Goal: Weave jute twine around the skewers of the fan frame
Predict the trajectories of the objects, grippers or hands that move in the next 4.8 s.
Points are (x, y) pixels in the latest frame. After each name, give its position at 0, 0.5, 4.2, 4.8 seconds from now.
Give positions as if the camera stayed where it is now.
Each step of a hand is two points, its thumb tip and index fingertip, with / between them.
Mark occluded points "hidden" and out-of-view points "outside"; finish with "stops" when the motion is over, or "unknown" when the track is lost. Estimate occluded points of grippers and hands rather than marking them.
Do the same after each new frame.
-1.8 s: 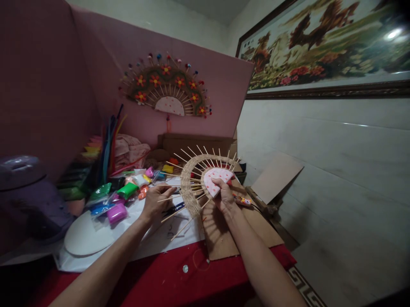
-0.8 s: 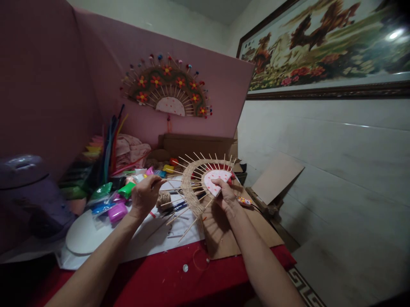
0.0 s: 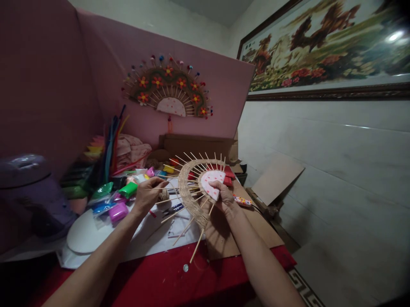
fan frame with skewers and pink dotted center: (202, 185) (202, 185) (232, 167) (233, 165)
small spool of jute twine: (163, 200) hidden hidden (175, 180)
left hand: (168, 182)/(165, 184) (171, 184)/(169, 187) (182, 196)/(189, 184) (178, 181)/(179, 174)
right hand: (209, 183)/(210, 177) (209, 183)/(209, 177) (233, 172)/(225, 170) (237, 170)/(231, 167)

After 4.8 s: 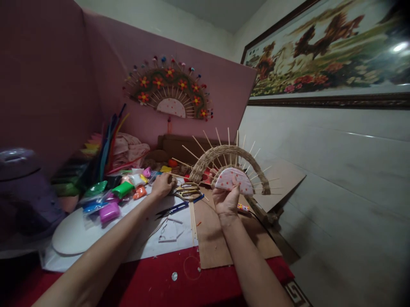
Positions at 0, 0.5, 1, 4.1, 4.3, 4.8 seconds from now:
fan frame with skewers and pink dotted center: (231, 169) (230, 170) (229, 169) (150, 218) stops
left hand: (174, 182)/(176, 175) (170, 187)/(167, 181) (170, 183)/(170, 178) (147, 183)/(149, 187) stops
right hand: (234, 174)/(228, 170) (231, 176)/(225, 173) (230, 176)/(222, 173) (203, 187)/(201, 187) (208, 184)/(206, 187) (210, 184)/(208, 188)

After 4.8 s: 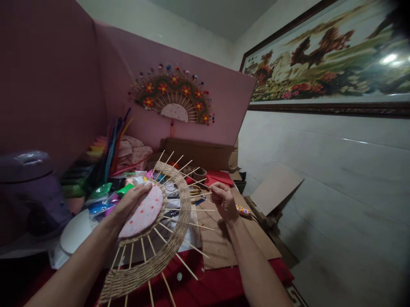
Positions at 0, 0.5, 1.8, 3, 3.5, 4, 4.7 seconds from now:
fan frame with skewers and pink dotted center: (154, 220) hidden (158, 218) (157, 213) (157, 209) stops
strand of jute twine: (206, 189) (206, 190) (199, 196) (201, 192) (199, 190) (195, 196) (191, 199)
right hand: (214, 187)/(211, 191) (211, 189)/(213, 194) (202, 202)/(196, 195) (207, 191)/(202, 194) (204, 192)/(202, 194) (201, 203)/(195, 197) (196, 204)/(191, 198)

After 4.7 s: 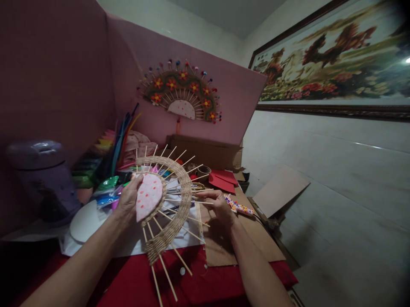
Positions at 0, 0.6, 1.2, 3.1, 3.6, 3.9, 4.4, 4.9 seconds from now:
fan frame with skewers and pink dotted center: (162, 202) (162, 202) (156, 188) (159, 189) (161, 189) (160, 182) (145, 173) (143, 172)
strand of jute twine: (196, 195) (196, 196) (203, 187) (194, 199) (194, 198) (195, 196) (195, 196) (199, 189)
left hand: (145, 178)/(149, 178) (150, 179)/(151, 177) (139, 173)/(135, 172) (144, 179)/(147, 173) (149, 179)/(154, 175) (151, 178)/(151, 174) (141, 171)/(138, 167) (139, 172)/(136, 167)
right hand: (201, 201)/(196, 195) (199, 200)/(195, 194) (208, 191)/(205, 189) (195, 204)/(191, 200) (194, 202)/(191, 196) (194, 200)/(192, 195) (198, 197)/(195, 195) (202, 193)/(200, 193)

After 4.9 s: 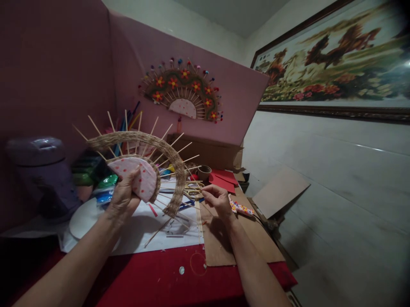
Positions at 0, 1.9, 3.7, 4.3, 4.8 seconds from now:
fan frame with skewers and pink dotted center: (143, 171) (152, 177) (135, 164) (138, 164) (132, 154)
strand of jute twine: (199, 188) (192, 199) (193, 196) (189, 198) (187, 197)
left hand: (139, 170)/(136, 165) (148, 175)/(148, 168) (144, 174)/(140, 163) (148, 175)/(148, 165) (145, 166)/(139, 154)
right hand: (202, 192)/(200, 192) (192, 204)/(189, 202) (196, 197)/(194, 198) (192, 203)/(189, 202) (189, 202)/(188, 202)

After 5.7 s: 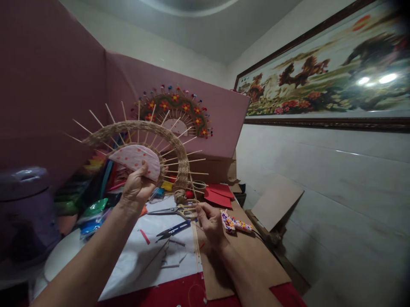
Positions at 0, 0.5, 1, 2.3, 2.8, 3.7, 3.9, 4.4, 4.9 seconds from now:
fan frame with skewers and pink dotted center: (142, 154) (144, 155) (152, 161) (150, 158) (164, 156) (146, 151) (143, 150) (151, 155) (166, 166)
left hand: (147, 162)/(144, 153) (147, 161)/(147, 153) (153, 166)/(154, 157) (160, 168)/(154, 158) (171, 169)/(162, 159) (157, 163)/(147, 150) (157, 161)/(145, 149) (160, 165)/(155, 155) (173, 173)/(170, 168)
right hand: (197, 206)/(193, 210) (203, 206)/(200, 208) (195, 214)/(190, 215) (194, 211)/(189, 205) (201, 202)/(200, 205) (204, 203)/(205, 207) stops

